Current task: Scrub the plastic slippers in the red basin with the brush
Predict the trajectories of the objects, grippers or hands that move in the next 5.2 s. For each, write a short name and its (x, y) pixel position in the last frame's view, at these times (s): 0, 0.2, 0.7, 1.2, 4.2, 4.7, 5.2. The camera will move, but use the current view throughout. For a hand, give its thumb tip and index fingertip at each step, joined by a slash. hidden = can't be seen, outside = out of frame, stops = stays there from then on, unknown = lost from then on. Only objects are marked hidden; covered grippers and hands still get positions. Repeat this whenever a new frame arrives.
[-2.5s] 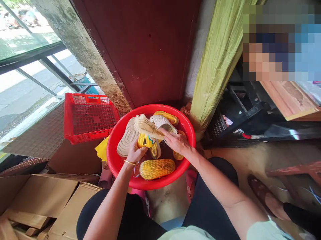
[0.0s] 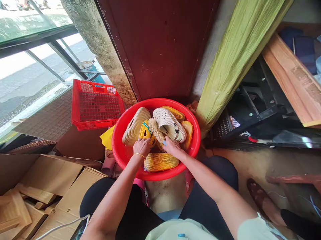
scrub brush with pale bristles: (157, 133) (164, 119) (182, 117) hidden (149, 121) (156, 125) (143, 132)
yellow slipper with teal insole: (145, 132) (141, 130) (137, 128) stops
yellow and white slipper with navy insole: (159, 143) (159, 143) (161, 131) hidden (143, 139) (145, 136) (147, 132)
left hand: (150, 145)/(151, 141) (146, 143)/(148, 139) (145, 137)/(144, 134) (149, 127)/(153, 129) (147, 130)/(151, 133) unknown
right hand: (163, 147)/(164, 141) (166, 138)/(167, 135) (172, 129)/(173, 126) unknown

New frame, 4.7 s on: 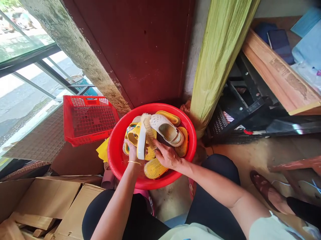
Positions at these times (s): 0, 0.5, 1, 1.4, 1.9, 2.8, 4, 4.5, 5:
scrub brush with pale bristles: (149, 131) (138, 140) (158, 122) (162, 120) (158, 121) (151, 128) (141, 139) (158, 125) (159, 133)
yellow and white slipper with navy insole: (139, 144) (140, 140) (135, 135) (143, 138) (139, 143) hidden hidden hidden hidden
yellow clog: (155, 168) (155, 168) (155, 168) (155, 168) (166, 158) (144, 144) hidden (138, 145) (147, 146)
right hand: (155, 151)/(150, 139) (156, 152)/(147, 145) (165, 138)/(162, 127) (167, 135)/(164, 124) (166, 137)/(162, 126) (161, 145)/(155, 135) (159, 150)/(152, 142) (165, 141)/(160, 132) (156, 148)/(159, 136)

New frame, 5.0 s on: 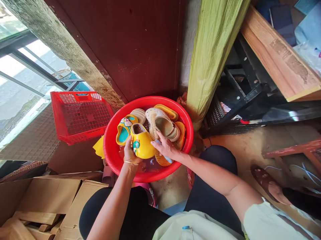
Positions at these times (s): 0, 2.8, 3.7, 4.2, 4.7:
scrub brush with pale bristles: (154, 128) (154, 122) (155, 116) (144, 131) (142, 117)
yellow clog: (142, 141) (126, 126) (139, 130) (122, 133) (141, 130)
left hand: (133, 136)/(140, 132) (141, 131)/(136, 126) (143, 132)/(145, 130) (111, 131)/(123, 126) (143, 132)/(135, 126)
right hand: (152, 142)/(154, 131) (152, 136)/(154, 125) (156, 134)/(156, 120) (160, 148)/(150, 140) (155, 136)/(149, 126)

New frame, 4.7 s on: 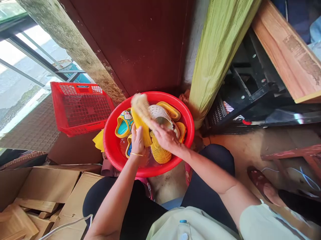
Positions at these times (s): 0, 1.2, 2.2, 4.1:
scrub brush with pale bristles: (143, 112) (148, 129) (152, 115) (137, 120)
yellow clog: (141, 125) (127, 121) (123, 138) (123, 138)
white perforated clog: (161, 118) (161, 118) (141, 128) (131, 134)
left hand: (143, 127)/(136, 121) (130, 130)/(117, 125) (143, 123)/(143, 118) (133, 129)/(142, 128)
right hand: (156, 132)/(150, 122) (167, 136)/(163, 126) (154, 139)/(154, 136) (154, 135)/(150, 124)

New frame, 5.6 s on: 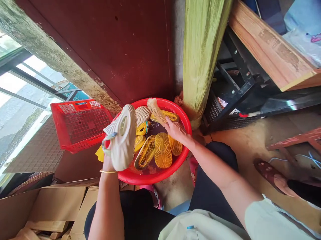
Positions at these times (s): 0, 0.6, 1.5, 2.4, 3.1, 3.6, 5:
scrub brush with pale bristles: (158, 112) (161, 123) (151, 123) (148, 129) (158, 129) hidden (155, 121)
yellow slipper with teal insole: (162, 150) (162, 150) hidden (130, 135) (145, 142) (146, 140) (148, 141)
left hand: (119, 141)/(121, 135) (127, 142)/(119, 135) unknown
right hand: (163, 128)/(164, 119) (165, 136)/(166, 132) (155, 134)/(154, 130) (167, 141)/(158, 135) (152, 128)/(153, 130) unknown

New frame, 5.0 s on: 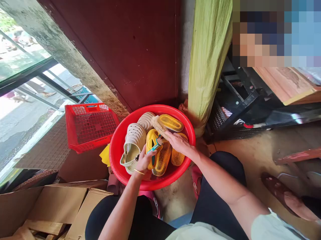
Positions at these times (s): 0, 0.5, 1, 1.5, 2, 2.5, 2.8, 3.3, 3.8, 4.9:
scrub brush with pale bristles: (160, 127) (162, 128) (165, 130) (153, 131) (159, 127) (159, 125) (159, 125) (162, 128) (163, 136) (163, 136)
yellow slipper with teal insole: (152, 146) (157, 142) (147, 141) (147, 142) (142, 139) (136, 136) (132, 142) (128, 140) (135, 138) (127, 137)
left hand: (155, 152)/(153, 144) (159, 154)/(153, 142) (149, 150)/(146, 142) (149, 148)/(145, 140) unknown

